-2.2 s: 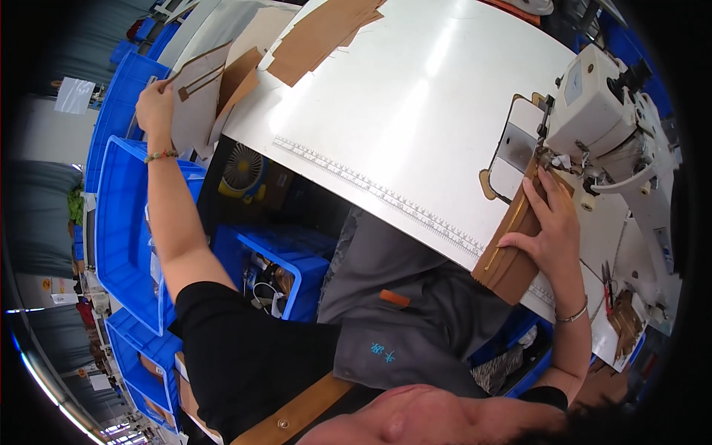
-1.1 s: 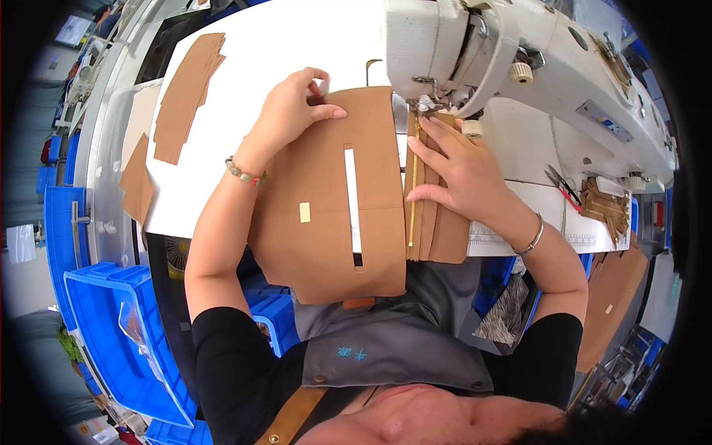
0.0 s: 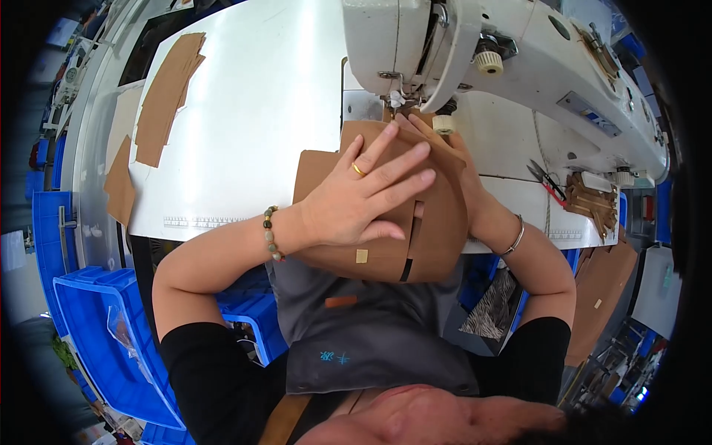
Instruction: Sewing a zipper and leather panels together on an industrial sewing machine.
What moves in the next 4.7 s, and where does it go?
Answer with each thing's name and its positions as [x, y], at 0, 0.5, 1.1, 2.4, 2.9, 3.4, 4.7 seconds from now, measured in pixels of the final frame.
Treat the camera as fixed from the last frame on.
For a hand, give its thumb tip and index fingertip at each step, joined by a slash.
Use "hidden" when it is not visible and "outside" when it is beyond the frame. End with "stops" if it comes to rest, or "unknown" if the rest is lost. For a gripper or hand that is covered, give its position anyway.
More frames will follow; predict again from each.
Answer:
large brown leather panel with slot: [387, 211] [387, 202] [370, 204] [362, 183] stops
brown strip with gold zipper: [398, 115] hidden hidden [392, 174] stops
left hand: [403, 235]/[427, 165] [436, 254]/[472, 201] [391, 190]/[394, 132] [373, 157]/[378, 119] [375, 160]/[383, 121] [373, 161]/[384, 126] [376, 151]/[382, 128]
right hand: [397, 204]/[396, 129] [400, 195]/[394, 144] [401, 184]/[392, 149] [401, 192]/[391, 145] [396, 201]/[394, 147] [398, 201]/[394, 149] [409, 189]/[394, 148]

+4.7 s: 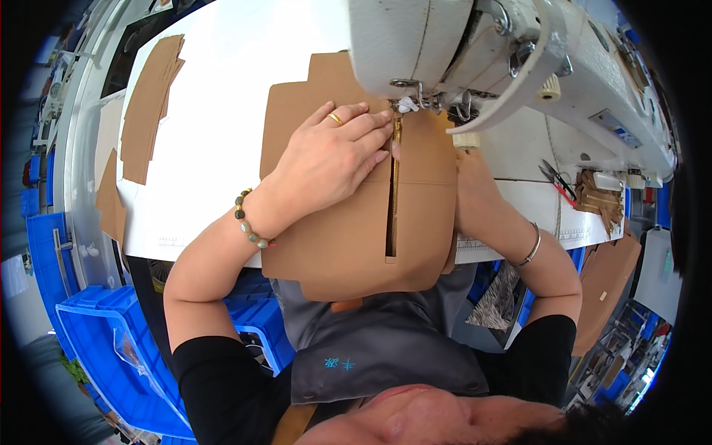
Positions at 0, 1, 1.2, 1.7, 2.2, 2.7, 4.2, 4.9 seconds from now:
brown strip with gold zipper: [396, 178] [401, 186] [401, 187] [402, 185] [401, 185] [401, 187] [401, 193] [400, 186]
left hand: [379, 155]/[384, 129] [390, 174]/[390, 128] [391, 174]/[391, 127] [391, 173]/[391, 124] [394, 176]/[392, 125] [399, 179]/[392, 121] [389, 189]/[403, 147] [391, 190]/[399, 147]
right hand: [415, 193]/[398, 150] [406, 190]/[402, 134] [406, 189]/[403, 134] [647, 163]/[653, 146] [661, 173]/[659, 163] [630, 212]/[639, 199] [411, 153]/[400, 129] [409, 161]/[405, 132]

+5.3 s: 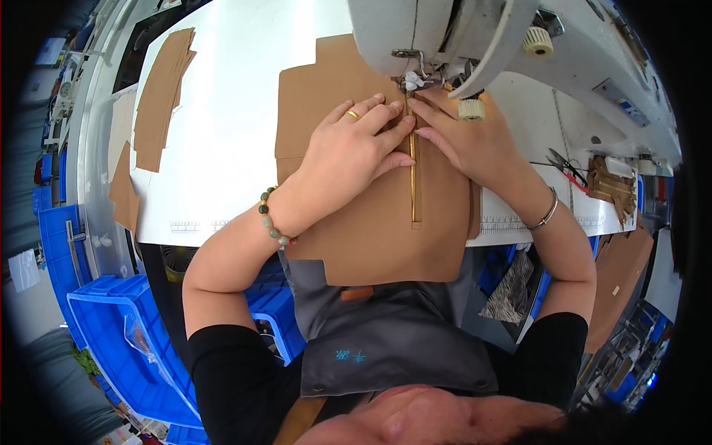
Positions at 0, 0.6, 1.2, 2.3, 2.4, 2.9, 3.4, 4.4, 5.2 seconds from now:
large brown leather panel with slot: [380, 172] [381, 168] [380, 165] [377, 136] [377, 136] [376, 144] [381, 153] [380, 154] [380, 148]
brown strip with gold zipper: [414, 158] [412, 152] [412, 149] [420, 188] [421, 189] [420, 186] [413, 144] stops
left hand: [404, 161]/[412, 119] [402, 154]/[409, 113] [402, 151]/[409, 108] [361, 180]/[363, 196] [357, 177]/[361, 197] [364, 194]/[367, 193] [377, 249]/[410, 211] [412, 278]/[408, 219] [404, 219]/[406, 153]
right hand: [421, 133]/[413, 101] [420, 127]/[413, 99] [429, 118]/[415, 95] [418, 228]/[416, 215] [420, 227]/[419, 216] [426, 234]/[423, 220] [422, 253]/[421, 230] [474, 239]/[474, 228] [429, 238]/[423, 216]

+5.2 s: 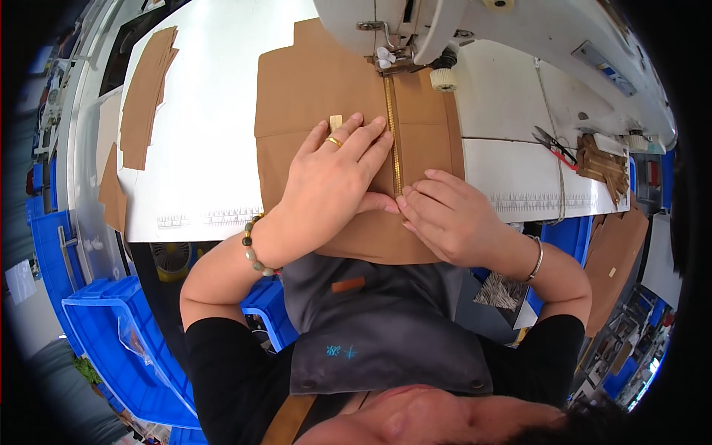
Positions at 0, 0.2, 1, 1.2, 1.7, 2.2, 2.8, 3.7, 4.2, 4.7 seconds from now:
large brown leather panel with slot: [360, 131] [359, 128] [357, 133] [357, 132] [357, 133] [357, 108] [355, 95] [354, 74] [341, 58] [328, 54]
brown strip with gold zipper: [394, 127] [392, 122] [393, 128] [393, 127] [395, 126] [392, 106] [390, 102] [388, 88] [390, 84] hidden
left hand: [389, 202]/[386, 135] [387, 205]/[384, 135] [390, 209]/[385, 134] [389, 210]/[386, 135] [394, 207]/[385, 134] [384, 172]/[381, 100] [384, 156]/[378, 87] [381, 149]/[381, 110] [385, 132]/[378, 94] [383, 128]/[382, 88]
right hand: [416, 221]/[407, 198] [412, 194]/[402, 158] [405, 183]/[398, 133] [406, 177]/[406, 132] [407, 177]/[404, 131] [401, 155]/[397, 105] [399, 149]/[396, 103] [401, 155]/[396, 116] [401, 139]/[396, 99] [401, 133]/[394, 92]

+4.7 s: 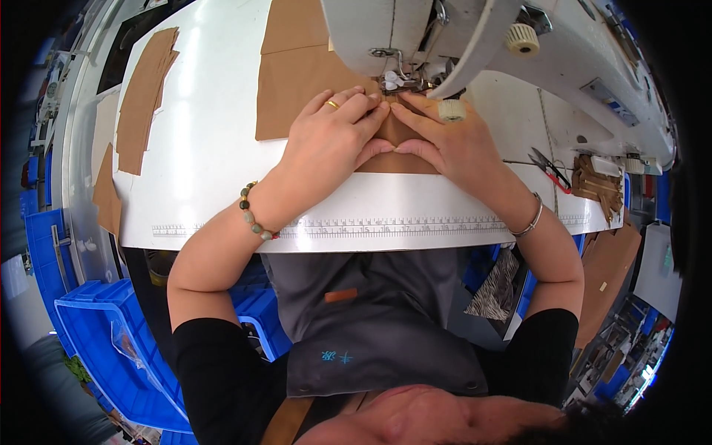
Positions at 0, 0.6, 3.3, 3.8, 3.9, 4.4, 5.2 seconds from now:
large brown leather panel with slot: [332, 67] [329, 67] [462, 115] [459, 113] [456, 111] [453, 104] [466, 119]
brown strip with gold zipper: hidden hidden [461, 101] [460, 101] [459, 100] [454, 98] [464, 132]
left hand: [383, 145]/[384, 105] [385, 156]/[383, 110] [383, 154]/[375, 110] [383, 157]/[380, 109] [382, 157]/[379, 109] [388, 133]/[410, 104] [379, 146]/[406, 117]
right hand: [400, 150]/[395, 109] [402, 147]/[397, 113] [664, 159]/[658, 151] unknown

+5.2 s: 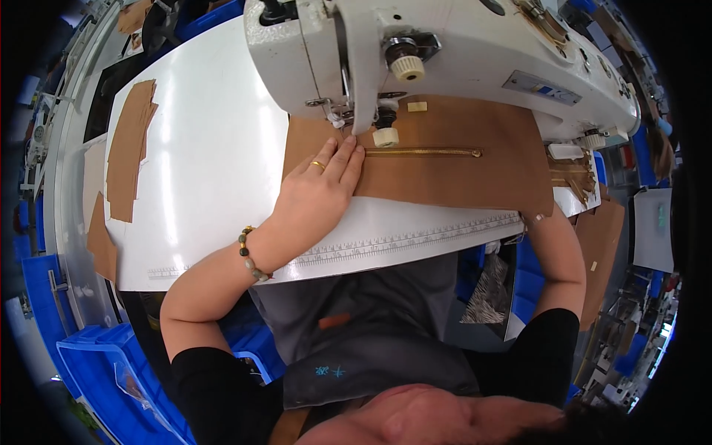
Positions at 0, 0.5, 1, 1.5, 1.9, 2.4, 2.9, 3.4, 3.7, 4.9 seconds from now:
large brown leather panel with slot: [421, 139] [418, 113] [421, 112] [397, 122] [394, 125] [392, 125] [391, 128] [388, 128] [390, 127] [390, 119]
brown strip with gold zipper: [421, 151] [378, 149] [368, 151] [389, 152] [395, 147] [397, 146] [399, 148] [401, 149] [380, 141] [393, 132]
left hand: [342, 177]/[362, 147] [320, 161]/[333, 144] [334, 156]/[330, 147] [324, 151]/[332, 141] [318, 158]/[332, 146] [322, 158]/[333, 148] [313, 170]/[335, 149] [326, 183]/[342, 152] [348, 191]/[341, 147] [353, 170]/[348, 141]
right hand: [442, 195]/[440, 177] [396, 184]/[393, 151] [389, 154]/[382, 143] [373, 210]/[361, 197] [361, 182]/[348, 158] [363, 185]/[349, 159] [376, 203]/[363, 192] [373, 236]/[368, 225] [379, 166]/[376, 123] [644, 109]/[643, 106]

